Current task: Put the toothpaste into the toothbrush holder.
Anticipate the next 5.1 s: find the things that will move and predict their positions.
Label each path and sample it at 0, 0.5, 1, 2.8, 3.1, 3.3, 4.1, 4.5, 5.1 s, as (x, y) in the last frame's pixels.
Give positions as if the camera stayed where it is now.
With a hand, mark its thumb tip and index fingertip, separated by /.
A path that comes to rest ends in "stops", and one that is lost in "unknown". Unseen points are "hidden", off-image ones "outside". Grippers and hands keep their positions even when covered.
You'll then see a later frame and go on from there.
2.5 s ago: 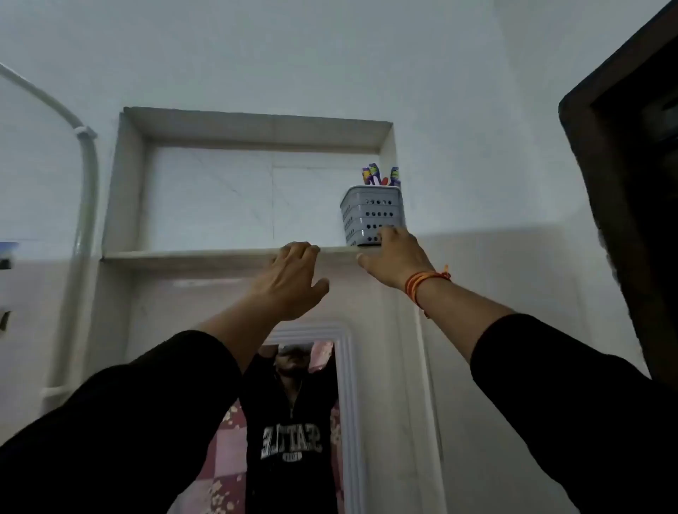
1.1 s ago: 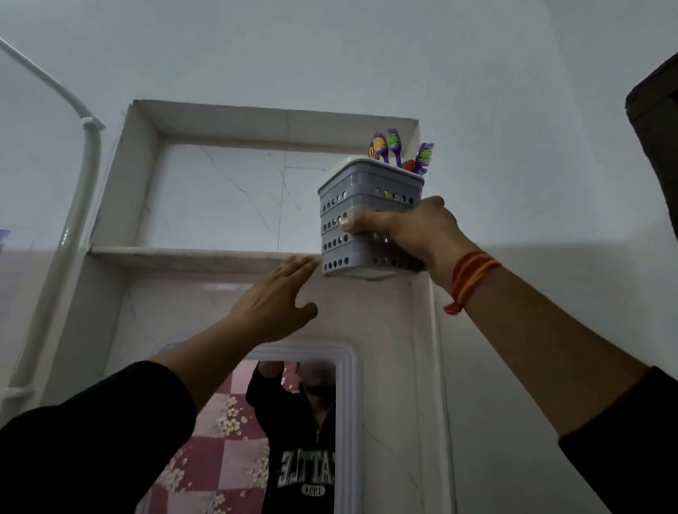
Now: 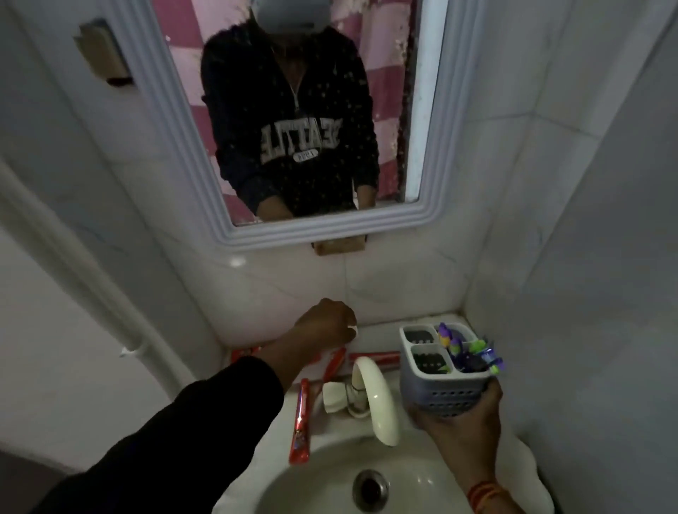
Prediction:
grey perforated toothbrush holder: (445, 371) (429, 392) (420, 387) stops
large flattened red toothpaste tube: (378, 359) (385, 352) (445, 327) (446, 348) (433, 347) stops
red toothpaste tube with white cap: hidden hidden hidden (344, 339) (344, 339) (345, 332) (404, 318) (417, 381) (416, 401)
left hand: (355, 336)/(354, 325) (376, 357)/(370, 349) (439, 319)/(428, 308) (459, 306)/(437, 320) (358, 324)/(353, 325) (341, 345)/(340, 332) (398, 338)/(397, 303) (427, 388)/(416, 355) (323, 363)/(316, 370)
right hand: (405, 412)/(471, 364) (398, 428)/(444, 399) (434, 417)/(434, 389) (438, 408)/(439, 379) (436, 397)/(429, 388) (421, 423)/(436, 381) (421, 415)/(429, 392) (428, 440)/(442, 389) (422, 434)/(439, 384)

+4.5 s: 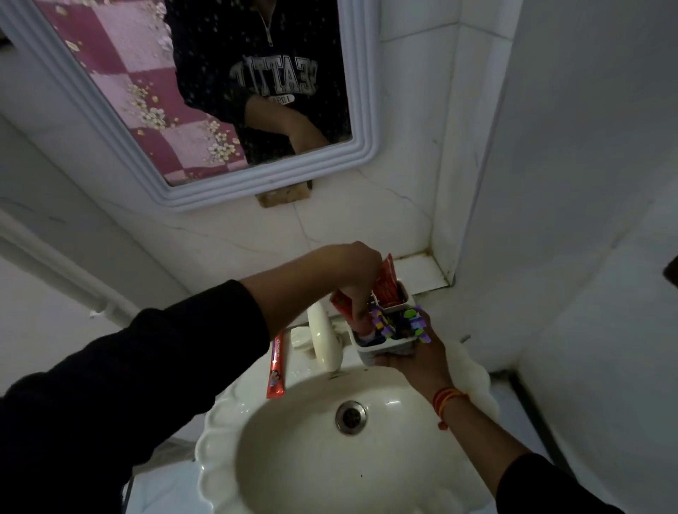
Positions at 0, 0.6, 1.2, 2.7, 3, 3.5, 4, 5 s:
red toothpaste tube with white cap: (351, 314) (368, 334) stops
slim red toothpaste tube: (278, 365) (278, 365) (264, 333) (382, 292) hidden hidden hidden hidden
left hand: (369, 320)/(360, 292) (283, 309)/(279, 316) (284, 325)/(269, 335) (378, 277)/(376, 278) (387, 287)/(376, 282) (288, 301)/(284, 292) (285, 305)/(278, 297) (307, 273)/(310, 279)
right hand: (384, 368)/(400, 323) (378, 363)/(395, 319) (370, 365)/(394, 322) (378, 361)/(398, 321) (375, 360)/(395, 323) (377, 366)/(395, 326) stops

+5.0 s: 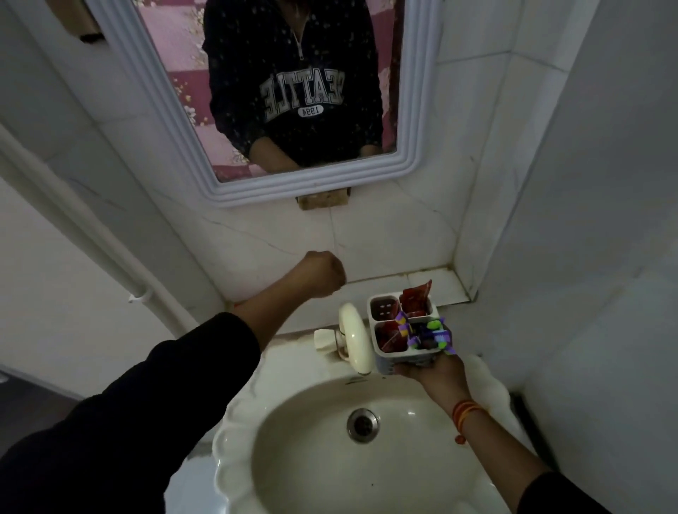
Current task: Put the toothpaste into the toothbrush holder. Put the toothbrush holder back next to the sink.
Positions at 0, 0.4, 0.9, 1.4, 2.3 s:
grey perforated toothbrush holder: (404, 329) (407, 328) (409, 328) (405, 330) (434, 268)
large flattened red toothpaste tube: (415, 300) (418, 301) (420, 301) (415, 299) (443, 236)
red toothpaste tube with white cap: (391, 338) (394, 339) (396, 339) (389, 338) (419, 267)
small red-orange toothpaste tube: (252, 307) (249, 308) (302, 289) (379, 304) (414, 246)
left hand: (338, 276)/(339, 283) (277, 312)/(280, 293) (314, 289)/(309, 287) (389, 293)/(373, 292) (411, 220)/(406, 239)
right hand: (394, 372)/(417, 336) (393, 372)/(416, 338) (397, 374)/(416, 342) (397, 375)/(421, 333) (438, 293)/(448, 275)

